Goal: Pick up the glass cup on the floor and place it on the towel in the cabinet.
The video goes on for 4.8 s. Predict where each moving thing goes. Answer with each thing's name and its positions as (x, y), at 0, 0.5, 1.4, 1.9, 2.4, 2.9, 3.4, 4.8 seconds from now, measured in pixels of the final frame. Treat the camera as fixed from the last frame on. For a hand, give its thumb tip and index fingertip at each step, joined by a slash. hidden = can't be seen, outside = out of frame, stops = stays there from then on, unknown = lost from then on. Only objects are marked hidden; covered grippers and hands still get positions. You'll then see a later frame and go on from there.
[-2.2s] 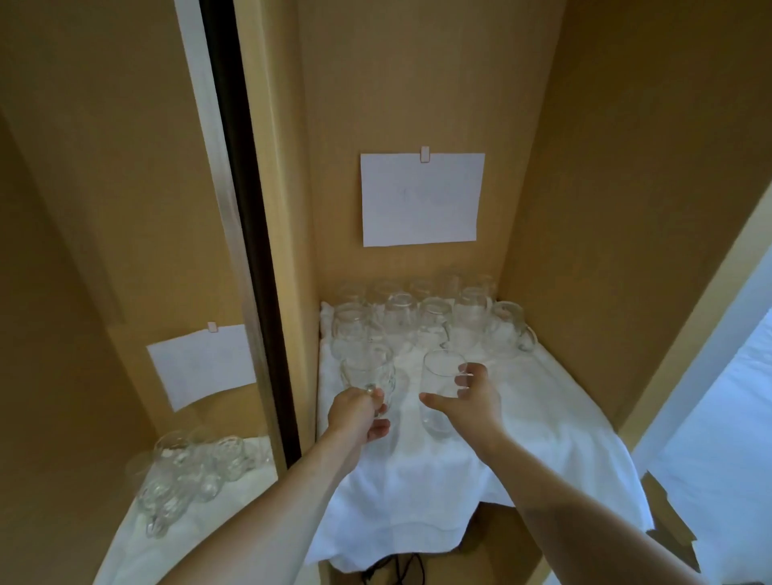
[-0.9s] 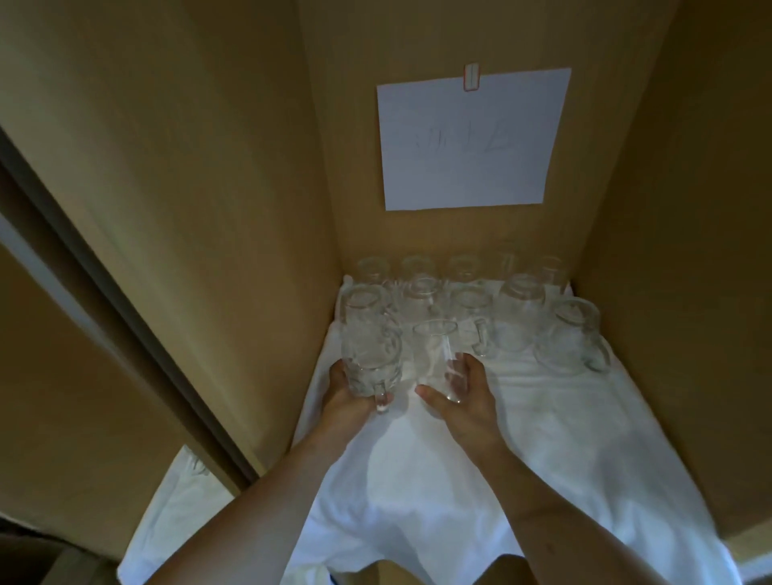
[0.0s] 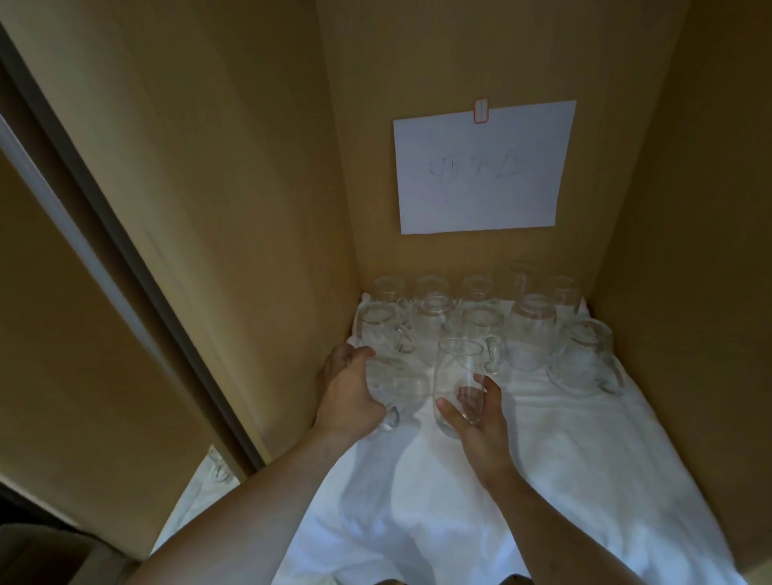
dimpled glass mug: (391, 384) (382, 393) (376, 380) (374, 376) (376, 373) hidden hidden (314, 423)
tall clear glass tumbler: (458, 380) (459, 381) (441, 372) (422, 356) (430, 353) hidden hidden (369, 412)
left hand: (376, 408)/(372, 354) (397, 390)/(400, 351) (390, 387)/(379, 331) (393, 374)/(376, 322) (396, 373)/(375, 322) (395, 378)/(379, 332) (378, 425)/(363, 365) (70, 572)/(44, 501)
right hand: (436, 402)/(471, 373) (436, 405)/(469, 376) (457, 396)/(453, 342) (429, 369)/(411, 316) (428, 373)/(410, 312) (433, 382)/(416, 316) (413, 449)/(417, 364) outside/(113, 505)

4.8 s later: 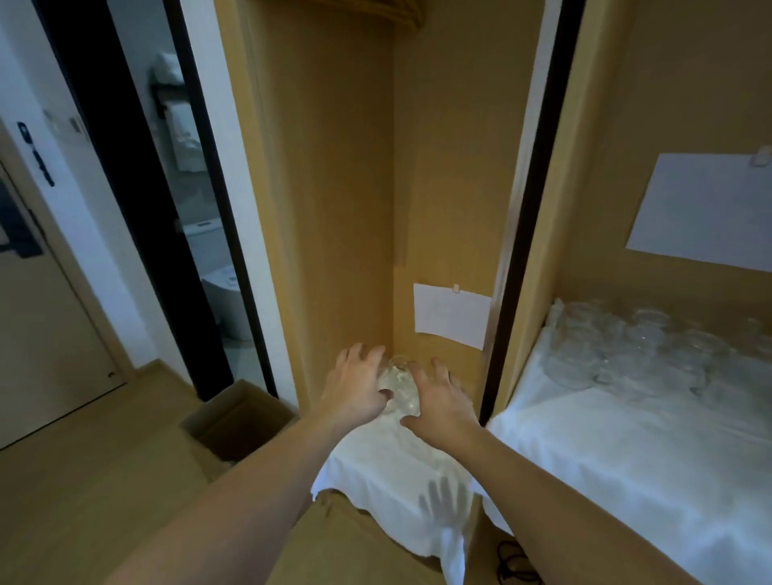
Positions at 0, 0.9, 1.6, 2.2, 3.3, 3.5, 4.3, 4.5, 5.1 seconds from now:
dimpled glass mug: hidden (385, 390) (385, 390) (385, 390) (384, 392) (387, 387) (386, 312) (383, 276) (358, 214)
tall clear glass tumbler: hidden (408, 387) (408, 387) (408, 387) (410, 387) (410, 385) (412, 323) (410, 301) (385, 242)
left hand: (391, 389)/(380, 344) (366, 377)/(356, 350) (357, 369)/(355, 354) (380, 377)/(369, 368) (381, 399)/(379, 405) (381, 396)/(380, 401) (377, 327)/(376, 324) (375, 284)/(374, 285) (346, 220)/(345, 222)
right hand: (400, 418)/(411, 364) (376, 399)/(390, 368) (368, 391)/(393, 374) (400, 390)/(420, 383) (400, 396)/(419, 385) (399, 393)/(418, 383) (397, 330)/(419, 322) (398, 300)/(425, 292) (371, 218)/(417, 209)

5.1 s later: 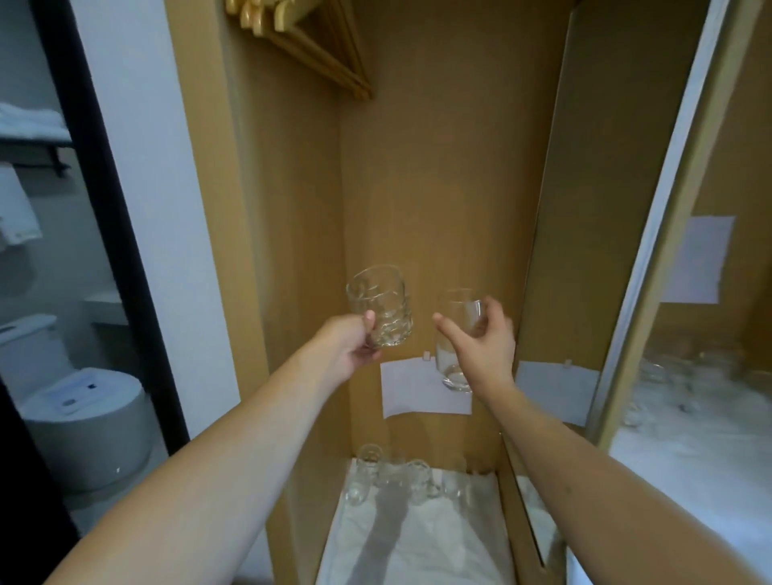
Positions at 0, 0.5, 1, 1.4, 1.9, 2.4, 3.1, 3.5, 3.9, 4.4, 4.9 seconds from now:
dimpled glass mug: (380, 305) (421, 316) (561, 387) (726, 442) outside (731, 408) (711, 429) (711, 432) (715, 432) (715, 430) (709, 429)
tall clear glass tumbler: (458, 340) (516, 360) (703, 451) outside outside outside outside outside (764, 439) (764, 434) (758, 436)
left hand: (374, 316)/(379, 320) (417, 325)/(423, 336) (566, 410)/(575, 420) (752, 473)/(741, 475) outside (749, 419)/(750, 423) (728, 445)/(722, 443) (746, 467)/(712, 462) (713, 458)/(686, 439) (761, 466)/(699, 424) (722, 445)/(696, 399)
right hand: (438, 314)/(475, 294) (504, 324)/(536, 302) (710, 411)/(696, 391) outside outside outside (764, 423)/outside (761, 451)/outside (755, 453)/(765, 439) stops

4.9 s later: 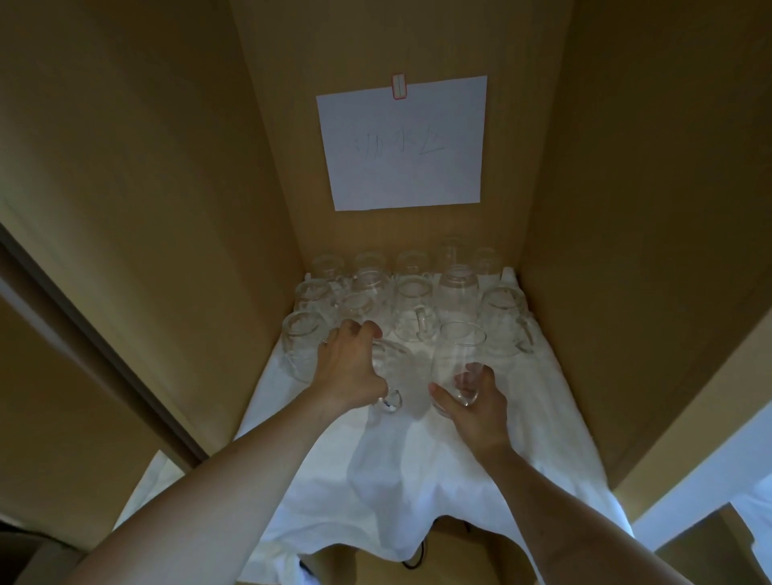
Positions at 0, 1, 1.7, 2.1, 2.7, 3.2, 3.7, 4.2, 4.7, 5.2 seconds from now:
dimpled glass mug: (384, 369) (396, 362) (403, 350) (402, 349) stops
tall clear glass tumbler: (457, 365) (458, 362) (472, 353) (459, 342) (461, 328) hidden hidden hidden (438, 352) (438, 352)
left hand: (378, 389)/(379, 335) (408, 380)/(410, 317) (416, 358)/(410, 304) (419, 355)/(410, 302) (425, 346)/(410, 296) (425, 346)/(409, 290) (383, 334)/(361, 284) (251, 406)/(218, 353) (12, 582)/outside outside
right hand: (429, 385)/(462, 367) (427, 386)/(461, 369) (471, 382)/(501, 316) (460, 353)/(438, 316) (451, 347)/(431, 302) (444, 352)/(434, 291) (398, 355)/(387, 290) (282, 427)/(266, 355) outside/(65, 495) outside

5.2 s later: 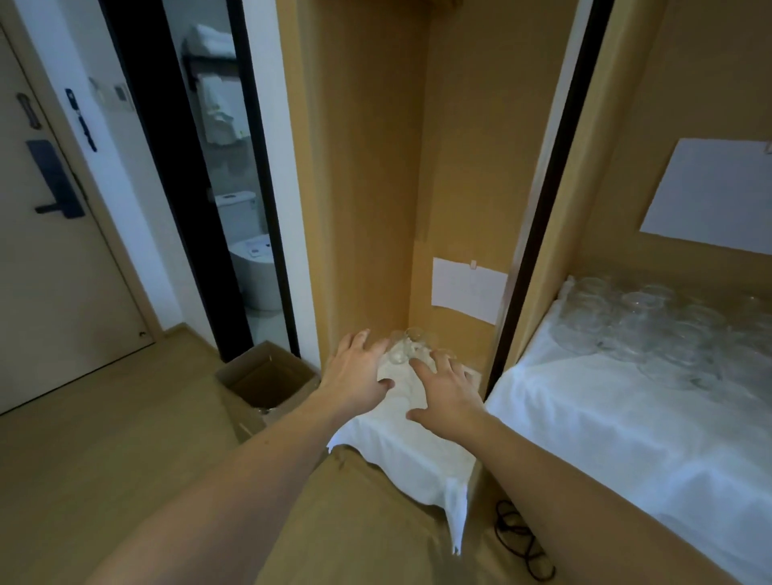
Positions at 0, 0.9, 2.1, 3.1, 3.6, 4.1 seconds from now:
left hand: (393, 378)/(386, 335) (389, 341)/(381, 315) (381, 324)/(379, 307) (405, 339)/(391, 328) (405, 346)/(388, 335) (407, 350)/(394, 338)
right hand: (407, 409)/(413, 358) (394, 364)/(406, 338) (382, 347)/(404, 336) (428, 361)/(451, 360) (438, 377)/(447, 378) (454, 371)/(438, 373)

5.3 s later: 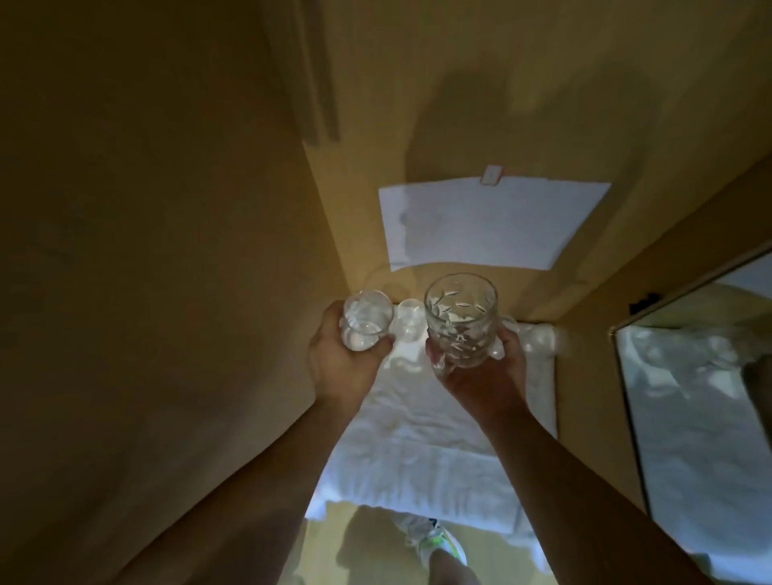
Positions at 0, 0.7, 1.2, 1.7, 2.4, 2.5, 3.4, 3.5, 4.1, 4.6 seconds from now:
tall clear glass tumbler: (367, 320) (271, 222) hidden hidden hidden hidden hidden hidden hidden outside
dimpled glass mug: (461, 318) (588, 250) hidden hidden hidden hidden hidden hidden hidden outside
left hand: (397, 334)/(357, 302) (386, 260)/(105, 37) unknown
right hand: (484, 320)/(442, 317) (767, 253)/(569, 215) unknown

